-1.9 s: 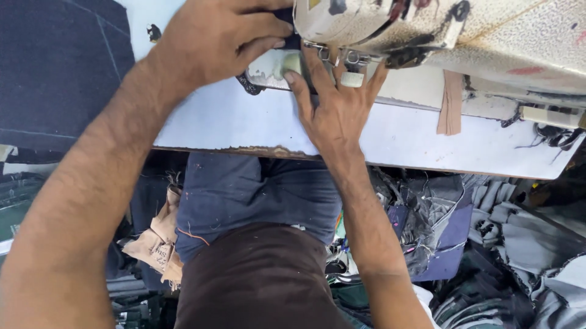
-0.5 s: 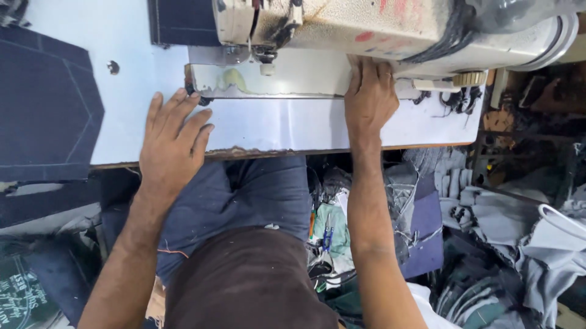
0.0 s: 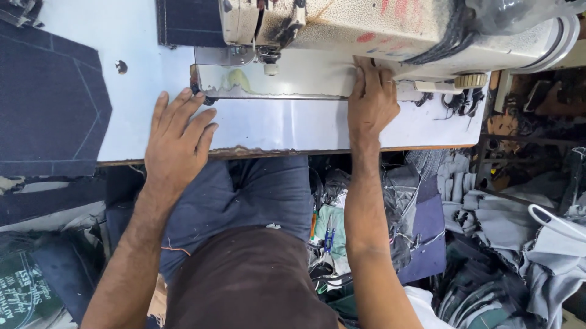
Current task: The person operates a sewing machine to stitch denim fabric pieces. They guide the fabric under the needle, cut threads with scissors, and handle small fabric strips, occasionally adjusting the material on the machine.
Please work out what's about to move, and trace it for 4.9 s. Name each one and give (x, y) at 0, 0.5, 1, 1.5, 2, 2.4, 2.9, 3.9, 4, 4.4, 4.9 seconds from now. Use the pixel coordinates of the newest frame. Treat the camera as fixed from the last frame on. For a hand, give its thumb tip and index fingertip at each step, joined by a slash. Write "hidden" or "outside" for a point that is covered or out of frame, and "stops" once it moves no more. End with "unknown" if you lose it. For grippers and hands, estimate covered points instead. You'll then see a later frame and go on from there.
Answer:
narrow tan fabric strip: hidden (338, 90) (349, 87) (351, 83) (344, 85) (343, 88) (346, 85) (340, 101) (334, 109) (315, 129) (218, 152)
left hand: (214, 127)/(211, 113) (244, 134)/(247, 119) (339, 95)/(338, 82) (339, 83)/(341, 77) (340, 77)/(332, 76) (342, 76)/(322, 85) (347, 81)/(323, 82) (332, 100)/(320, 99) (327, 105)/(316, 107) (300, 131)/(290, 129) (189, 154)/(180, 153)
right hand: (362, 70)/(366, 62) (361, 85)/(361, 74) (357, 91)/(358, 81) (359, 90)/(360, 83) (346, 95)/(351, 90) (353, 92)/(352, 91) (352, 93)/(351, 86) (351, 105)/(350, 104) (338, 112)/(341, 107) (324, 132)/(323, 131) (235, 211)/(238, 207)

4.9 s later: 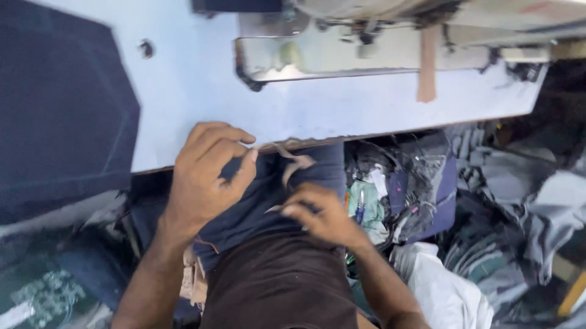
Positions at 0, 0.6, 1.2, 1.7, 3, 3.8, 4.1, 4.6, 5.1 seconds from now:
navy denim pocket piece with chalk lines: (55, 105) (55, 105) (55, 105) (55, 105) (57, 94) (214, 125) (219, 138) (243, 152) (270, 131)
narrow tan fabric strip: (286, 154) (294, 158) (301, 161) (292, 105) (294, 104) (299, 114) (296, 112) (296, 113) (298, 52)
curved narrow tan fabric strip: (289, 174) (286, 209) (269, 227) stops
left hand: (252, 156)/(243, 156) (279, 179)/(272, 177) (301, 161)/(290, 151) (296, 50)/(290, 27) outside (171, 107)/(136, 62) (231, 97)/(243, 61) (220, 171)/(227, 140) (290, 70)/(298, 49)
right hand: (288, 209)/(289, 205) (247, 254)/(246, 244) (293, 176)/(294, 160) (311, 121)/(316, 102) (286, 113)/(294, 72) (295, 121)/(299, 82) (294, 120)/(298, 81) (294, 124)/(296, 86) (291, 135)/(294, 96)

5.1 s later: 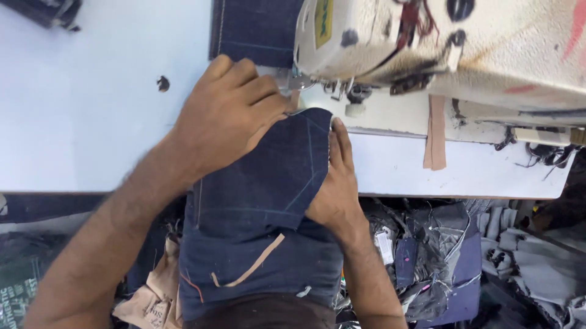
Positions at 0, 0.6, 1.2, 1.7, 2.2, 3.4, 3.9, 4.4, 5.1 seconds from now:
navy denim pocket piece with chalk lines: (264, 172) (271, 169) (273, 165) (274, 159) (280, 155) (279, 133) (280, 120) (276, 118) (282, 119)
narrow tan fabric strip: (295, 101) hidden hidden hidden hidden hidden hidden hidden (294, 181)
left hand: (282, 120)/(290, 102) (284, 110)/(287, 98) (287, 110)/(287, 90) (281, 134)/(288, 112) (290, 133)/(293, 102) (292, 106)/(295, 79) (292, 144)/(294, 107) (272, 204)/(285, 176) (277, 186)/(287, 166)
right hand: (283, 180)/(288, 142) (278, 186)/(289, 144) (276, 190)/(292, 141) (280, 189)/(294, 142) (302, 145)/(310, 114) (302, 120)/(309, 87) (307, 142)/(310, 111) (316, 206)/(319, 199) (317, 174)/(319, 169)

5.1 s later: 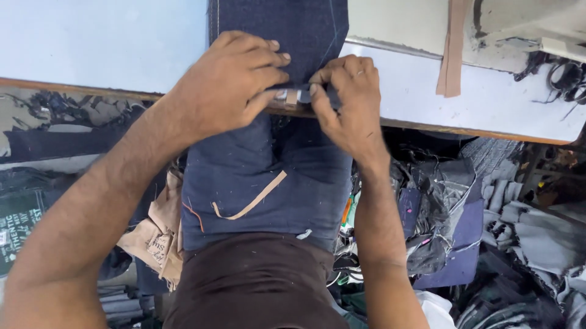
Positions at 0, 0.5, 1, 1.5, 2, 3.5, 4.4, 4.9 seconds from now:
navy denim pocket piece with chalk lines: (279, 27) (279, 23) (275, 29) (271, 27) (268, 28) outside outside outside
left hand: (272, 101)/(283, 77) (274, 89)/(283, 74) (269, 93)/(275, 78) (265, 93)/(273, 78) (266, 110)/(271, 91) (271, 3)/outside outside outside
right hand: (316, 90)/(319, 83) (271, 129)/(284, 99) (275, 125)/(283, 105) (275, 125)/(282, 105) (281, 126)/(292, 96) (281, 31)/outside (285, 3)/outside unknown

